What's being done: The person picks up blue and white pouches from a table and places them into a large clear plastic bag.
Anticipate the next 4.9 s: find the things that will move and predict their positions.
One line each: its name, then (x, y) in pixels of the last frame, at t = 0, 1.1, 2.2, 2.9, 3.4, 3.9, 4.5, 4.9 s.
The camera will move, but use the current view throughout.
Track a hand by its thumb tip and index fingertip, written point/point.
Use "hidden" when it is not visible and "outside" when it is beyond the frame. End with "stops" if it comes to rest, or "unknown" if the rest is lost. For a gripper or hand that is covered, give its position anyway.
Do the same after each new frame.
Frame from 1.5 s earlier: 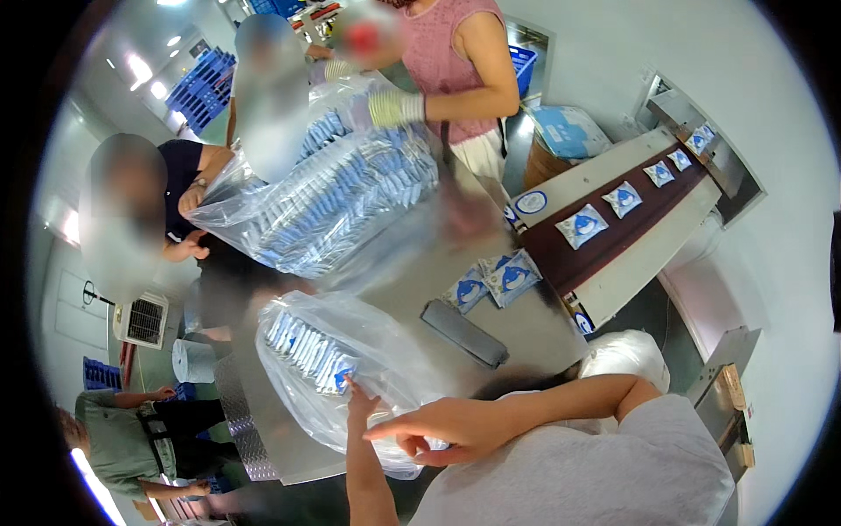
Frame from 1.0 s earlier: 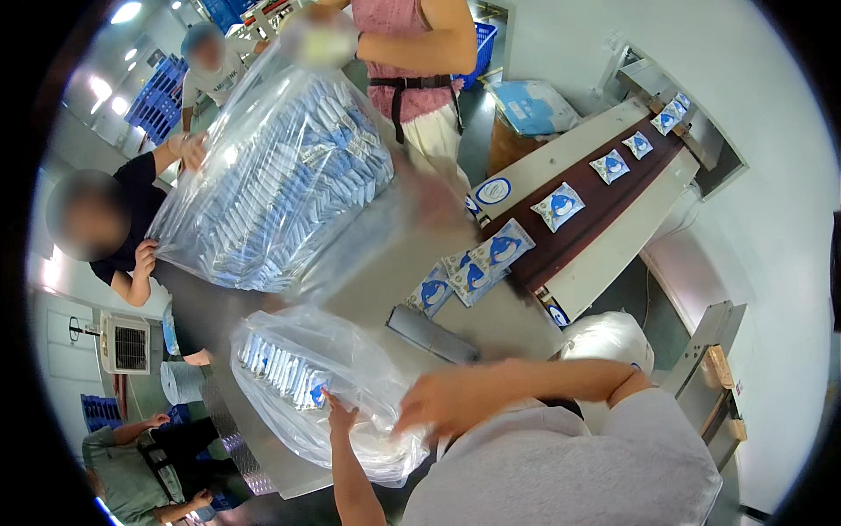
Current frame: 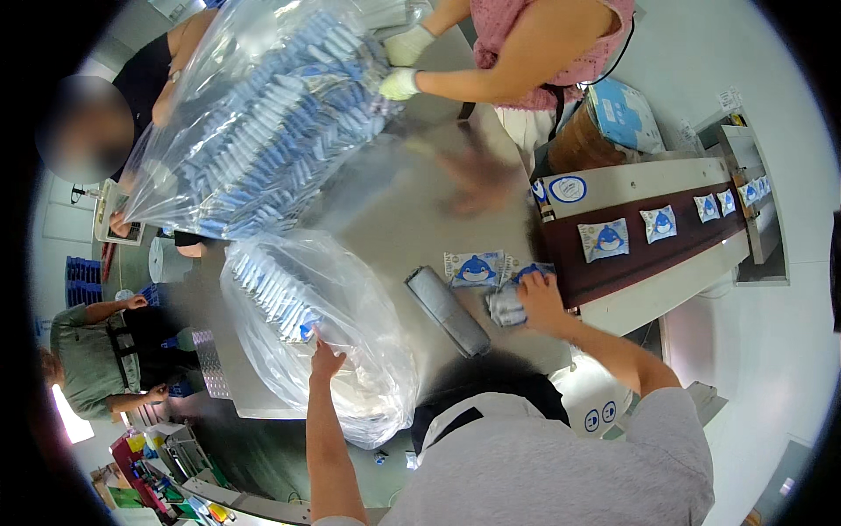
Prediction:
large clear plastic bag: (322, 335) (322, 335) (322, 335) (346, 300) (321, 298) stops
bunch of blue and white pouches: (513, 302) (422, 306) (338, 356) (336, 357) (324, 304) (317, 315) stops
bunch of blue and white pouches: hidden hidden (511, 260) (511, 260) (511, 260) (511, 260) (510, 260) (507, 294)
left hand: (340, 357)/(312, 335) (351, 349)/(315, 329) (392, 383)/(371, 365) (266, 299)/(264, 293) (350, 346)/(348, 337) (352, 344)/(333, 326) stops
right hand: (524, 322)/(514, 287) (442, 343)/(401, 299) (343, 357)/(319, 359) (343, 356)/(308, 358) (333, 314)/(303, 306) (475, 269)/(458, 245) (516, 266)/(500, 232) (511, 306)/(503, 267)

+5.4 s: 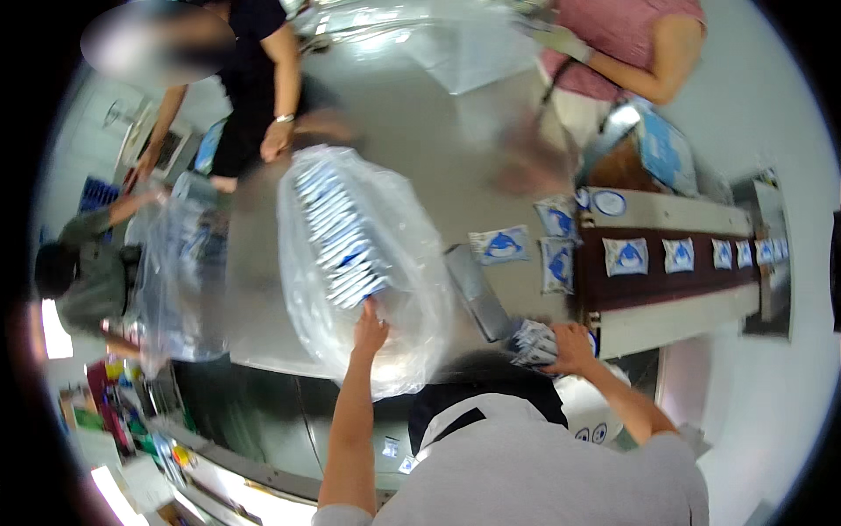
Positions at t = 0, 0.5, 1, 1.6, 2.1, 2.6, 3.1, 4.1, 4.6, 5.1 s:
bunch of blue and white pouches: (536, 343) (461, 306) (371, 303) (365, 304) (365, 304) (365, 304) (365, 304) (365, 304) hidden hidden
bunch of blue and white pouches: hidden (556, 265) (556, 265) (556, 265) (553, 267) (536, 303) (536, 317) (389, 334) (395, 326) (380, 327)
left hand: (383, 320)/(369, 294) (394, 316)/(379, 292) (411, 345)/(403, 329) (386, 343)/(375, 322) (386, 346)/(378, 334) (388, 342)/(380, 331) (388, 342)/(375, 323) (423, 353)/(415, 336) (402, 377)/(399, 358) (381, 365)/(384, 347)
right hand: (544, 368)/(552, 328) (467, 341)/(468, 275) (373, 307)/(349, 291) (575, 253)/(568, 236) (609, 266)/(602, 243) (550, 318)/(548, 275) (536, 335)/(562, 310) (396, 355)/(384, 328) (395, 336)/(374, 316) (420, 350)/(410, 336)

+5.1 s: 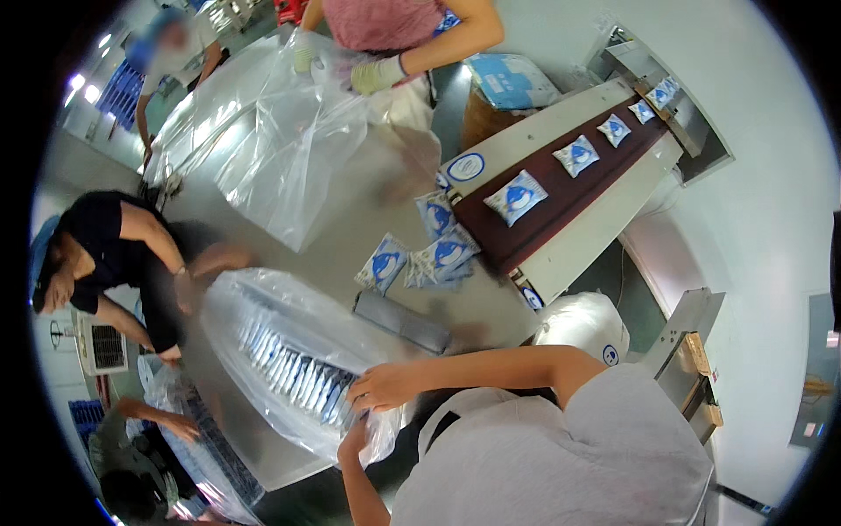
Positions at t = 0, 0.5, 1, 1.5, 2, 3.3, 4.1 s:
bunch of blue and white pouches: (344, 398) (355, 413) stops
bunch of blue and white pouches: (442, 260) (442, 260) (442, 260) (431, 273) (429, 290) (320, 357) (376, 393)
left hand: (374, 425)/(368, 409) (374, 419)/(370, 413) (381, 396)/(371, 386) (443, 270)/(402, 289) (427, 290)/(412, 299) (414, 353)/(393, 347) (427, 412)/(418, 408)
right hand: (380, 400)/(364, 393) (555, 179)/(538, 166) (510, 231)/(493, 213) (442, 270)/(447, 249) (432, 290)/(431, 274) (334, 362)/(332, 344) (386, 386)/(361, 381)

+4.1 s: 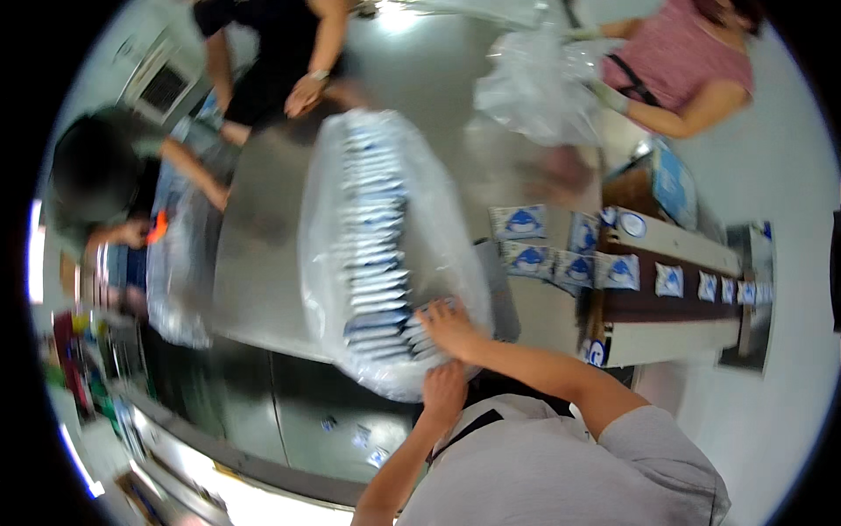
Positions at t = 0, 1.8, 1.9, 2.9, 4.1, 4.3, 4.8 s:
bunch of blue and white pouches: (559, 266) (491, 256) (475, 269) (417, 290) (426, 288) stops
bunch of blue and white pouches: hidden hidden hidden (572, 273) (552, 276) (559, 282) (525, 277)
left hand: (464, 380)/(459, 371) (484, 348)/(470, 324) (486, 349)/(474, 325) (358, 370)/(354, 368) (553, 311)/(553, 309) (563, 297)/(558, 291) (509, 358)/(512, 345)
right hand: (438, 331)/(421, 310) (495, 284)/(494, 246) (481, 290)/(474, 258) (411, 301)/(414, 267) (576, 286)/(570, 267) (568, 304)/(563, 277) (528, 306)/(545, 263)

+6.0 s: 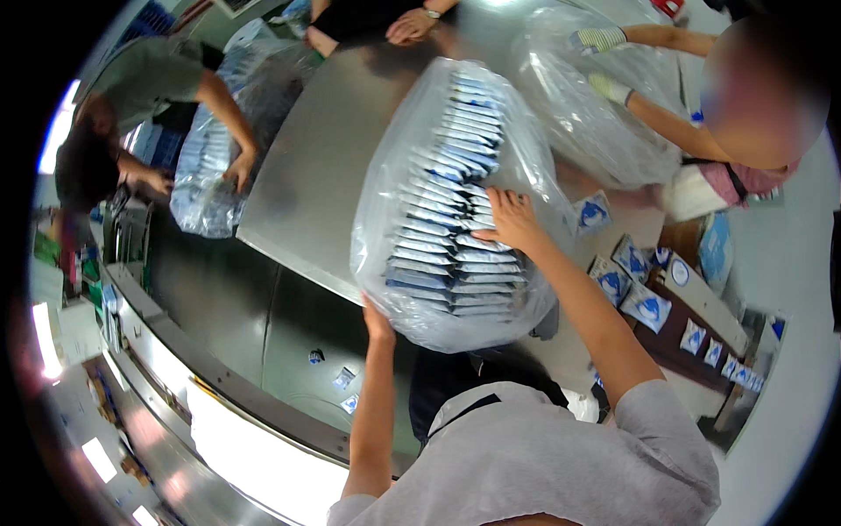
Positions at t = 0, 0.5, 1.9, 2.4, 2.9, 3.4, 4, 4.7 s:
bunch of blue and white pouches: (628, 287) (628, 287) (561, 242) (582, 230) (526, 173) (499, 184) (492, 173) (498, 166)
right hand: (474, 235)/(491, 190) (551, 331)/(561, 313) (575, 269)/(581, 231) (588, 251)/(597, 207) (535, 198)/(547, 157) (494, 193)/(500, 145) (526, 202)/(527, 186) (670, 329)/(674, 315)

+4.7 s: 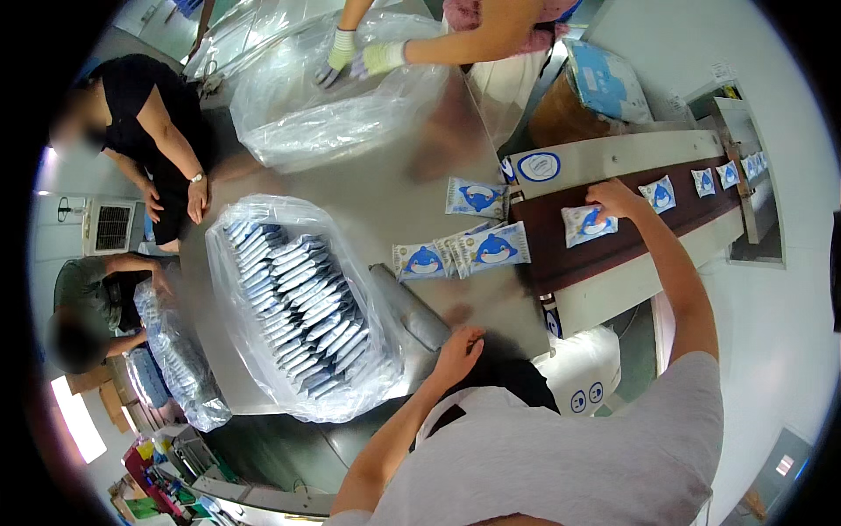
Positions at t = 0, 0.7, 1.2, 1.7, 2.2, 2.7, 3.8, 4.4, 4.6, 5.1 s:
large clear plastic bag: (305, 309) (305, 309) (305, 309) (305, 309) (305, 309) (305, 309) (305, 309) (300, 276) (299, 279) (273, 283)
bunch of blue and white pouches: (484, 249) (460, 294) (404, 263) (314, 314) (284, 227) (397, 203) (319, 235) (286, 232) (284, 239) (268, 228)
left hand: (482, 342)/(481, 331) (479, 307)/(455, 282) (410, 277)/(401, 268) (333, 334)/(294, 309) (230, 238)/(274, 224) (413, 229)/(378, 187) (278, 216)/(275, 188) (270, 161)/(272, 160) (260, 157)/(264, 154) (390, 334)/(394, 315)
right hand: (596, 220)/(589, 202) (478, 318)/(462, 279) (421, 300)/(412, 238) (340, 357)/(318, 308) (289, 241)/(302, 218) (408, 234)/(400, 191) (335, 253)/(335, 234) (303, 239)/(276, 210) (284, 252)/(279, 217) (405, 261)/(388, 252)

